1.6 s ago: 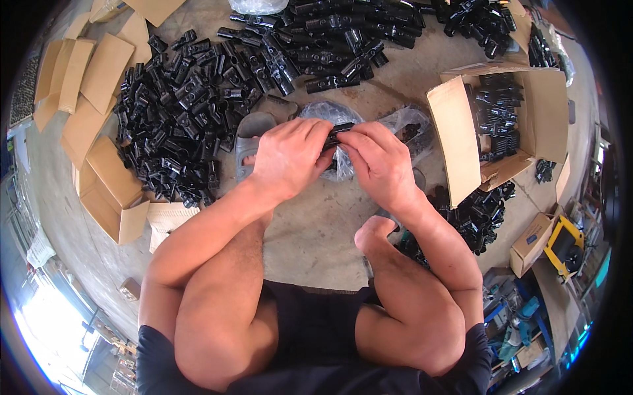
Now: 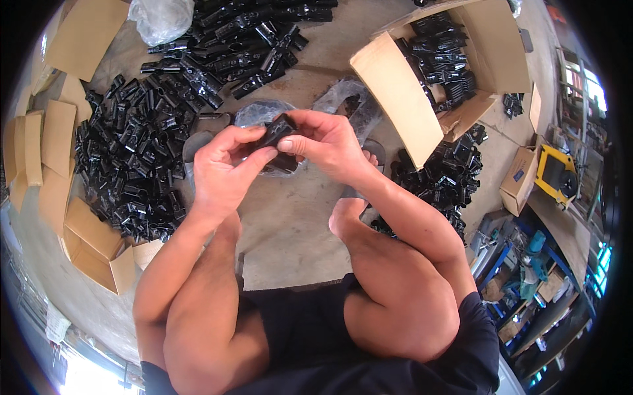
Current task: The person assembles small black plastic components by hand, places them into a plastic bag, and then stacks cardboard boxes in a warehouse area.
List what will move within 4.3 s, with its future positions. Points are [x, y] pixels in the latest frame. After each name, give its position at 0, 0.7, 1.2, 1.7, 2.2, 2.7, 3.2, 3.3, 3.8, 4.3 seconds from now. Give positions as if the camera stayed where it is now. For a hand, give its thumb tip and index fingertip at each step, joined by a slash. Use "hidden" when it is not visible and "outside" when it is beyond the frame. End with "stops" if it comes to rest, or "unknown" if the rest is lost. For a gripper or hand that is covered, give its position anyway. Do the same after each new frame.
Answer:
left hand: [269, 152]/[263, 131] [250, 139]/[251, 129] [245, 136]/[250, 127] [247, 133]/[250, 125] [254, 133]/[253, 125] [258, 132]/[254, 126] stops
right hand: [285, 139]/[279, 120] [329, 136]/[324, 129] [310, 128]/[311, 122] [280, 131]/[277, 125] [276, 127]/[274, 129] [277, 130]/[273, 133] [279, 134]/[279, 139] [278, 135]/[277, 137] [279, 139]/[278, 137] [281, 138]/[284, 139]

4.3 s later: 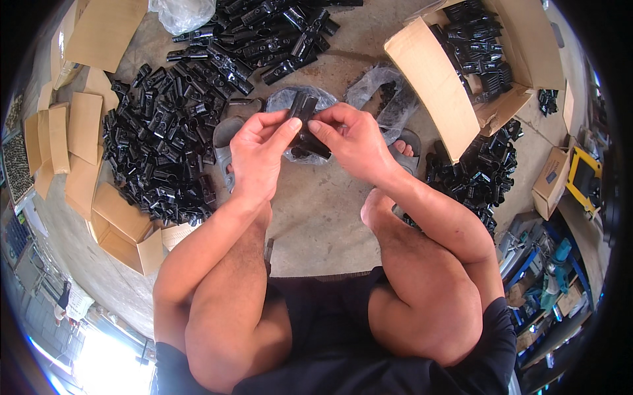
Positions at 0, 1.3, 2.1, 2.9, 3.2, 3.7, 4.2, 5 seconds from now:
black T-shaped pipe connector: [305, 122] [312, 124] [309, 123] [314, 127] [310, 130] [297, 122] [291, 113] [395, 158]
left hand: [294, 121]/[291, 113] [299, 123]/[296, 114] [299, 125]/[295, 115] [305, 128]/[301, 119] [302, 132]/[298, 122] [284, 129]/[281, 119] [277, 126]/[276, 115] [293, 149]/[296, 137]
right hand: [314, 124]/[319, 126] [316, 127]/[318, 126] [316, 127]/[317, 131] [320, 132]/[321, 131] [316, 133]/[317, 138] [302, 134]/[305, 135] [305, 126]/[305, 126] [405, 171]/[407, 165]

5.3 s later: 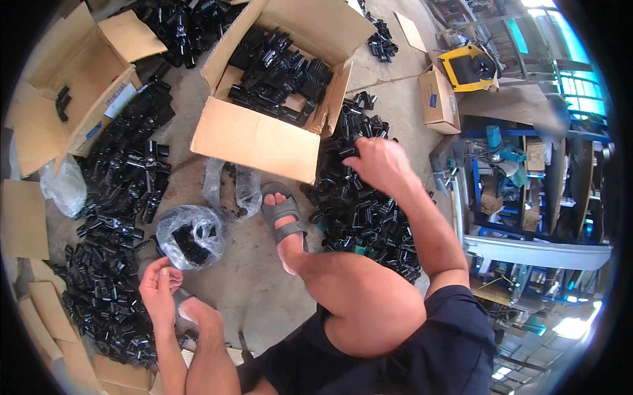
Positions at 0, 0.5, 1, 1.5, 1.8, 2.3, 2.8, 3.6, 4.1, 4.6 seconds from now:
large open cardboard box with label: [76, 96] [76, 96] [76, 96] [76, 96] [76, 96] [68, 91] [84, 97] [104, 117] [86, 105] [82, 113]
left hand: [165, 269]/[170, 265] [215, 362]/[216, 351] outside outside [144, 352]/[140, 335] [70, 116]/[67, 114] [109, 149]/[98, 147] [116, 155]/[98, 142] [123, 159]/[103, 146] [126, 157]/[104, 147]
right hand: [346, 165]/[363, 160] [302, 256]/[305, 255] [344, 218]/[344, 220] [430, 178]/[404, 178] [363, 275]/[357, 253] [330, 300]/[331, 272] [330, 297]/[329, 266] [334, 301]/[321, 267] [106, 99]/[95, 89] [111, 94]/[103, 81]

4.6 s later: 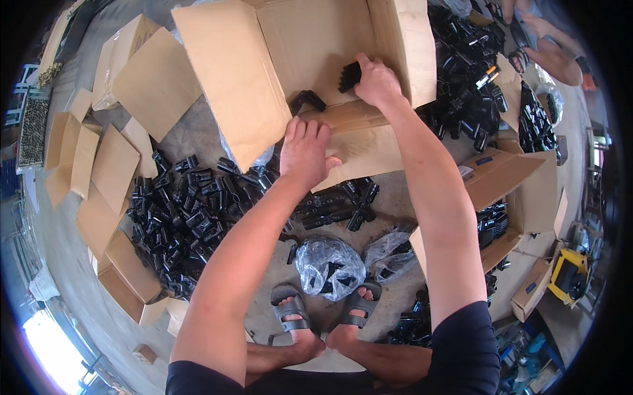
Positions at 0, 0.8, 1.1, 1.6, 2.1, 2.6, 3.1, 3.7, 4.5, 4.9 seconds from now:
large open cardboard box with label: [316, 64] [328, 59] [324, 75] [316, 81] [316, 92] [309, 71] [316, 41] [87, 124] hidden hidden
stack of nested black connector halves: [351, 76] [321, 82] [394, 179] [392, 191] [390, 202] [388, 211] stops
black elbow connector pieces: [308, 100] [308, 100] [308, 100] [308, 100] [329, 96] [401, 184] stops
left hand: [338, 160]/[324, 127] [351, 157]/[331, 121] [348, 155]/[325, 120] [348, 158]/[325, 122] [356, 158]/[333, 123] [345, 154]/[318, 117] [348, 108]/[333, 85] [244, 149]/[229, 142] [222, 341]/[199, 329] [260, 363]/[239, 343]
right hand: [362, 83]/[361, 62] [327, 89]/[329, 67] [401, 185]/[398, 159] [388, 199]/[392, 189] [345, 93]/[342, 85] [393, 344]/[385, 306] outside/[391, 372] outside/[395, 382] [387, 369]/[403, 345] [391, 363]/[406, 340]

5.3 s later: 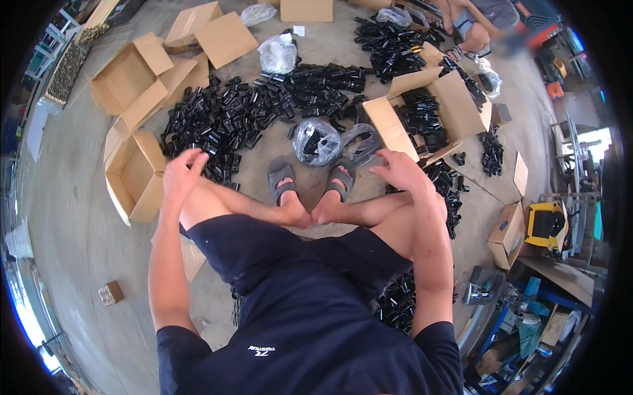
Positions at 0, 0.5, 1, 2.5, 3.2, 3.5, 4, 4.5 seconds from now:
black connector half shell: [293, 131] [293, 131] [293, 131] [259, 54] [302, 123] [311, 129] [319, 136] [317, 136]
black connector half shell: [337, 125] [337, 125] [337, 125] [337, 125] [335, 131] [335, 129] [326, 124] [322, 124]
left hand: [206, 157]/[199, 151] [213, 170]/[202, 165] [284, 140]/[277, 134] [264, 64]/[265, 50] [297, 114]/[305, 114] [305, 121]/[314, 125] [317, 131]/[320, 129] [316, 133]/[317, 130]
right hand: [374, 170]/[381, 155] [370, 168]/[376, 153] [350, 151]/[356, 134] [383, 131]/[384, 120] [339, 139]/[344, 136] [342, 133]/[342, 127] [332, 136]/[336, 128] [324, 131]/[327, 122]

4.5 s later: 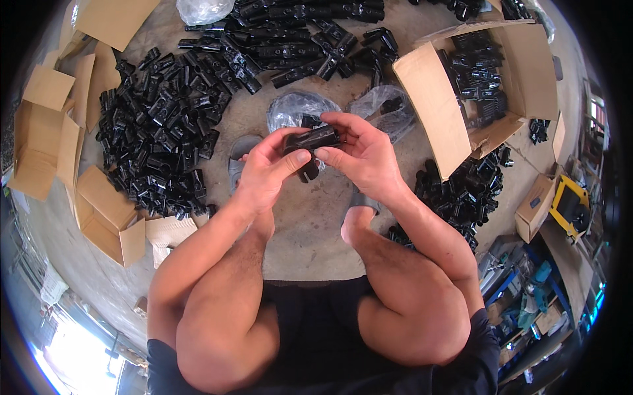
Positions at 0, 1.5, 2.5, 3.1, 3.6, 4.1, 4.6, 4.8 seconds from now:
black connector half shell: [308, 156] [281, 168] [293, 149] [284, 127] [308, 129] stops
black connector half shell: [313, 140] [278, 155] [298, 143] [288, 121] [311, 123] [312, 120] [310, 122] [312, 127]
left hand: [305, 151]/[306, 131] [270, 161]/[276, 151] [291, 158]/[285, 135] [284, 137]/[275, 113] [300, 141]/[296, 116] [302, 144]/[301, 118] [309, 144]/[301, 118] [310, 145]/[309, 119]
right hand: [320, 151]/[323, 118] [318, 134]/[318, 129] [306, 147]/[304, 142] [313, 135]/[312, 131] [319, 137]/[318, 127] [315, 134]/[313, 126] [325, 142]/[322, 104] [325, 140]/[318, 110]

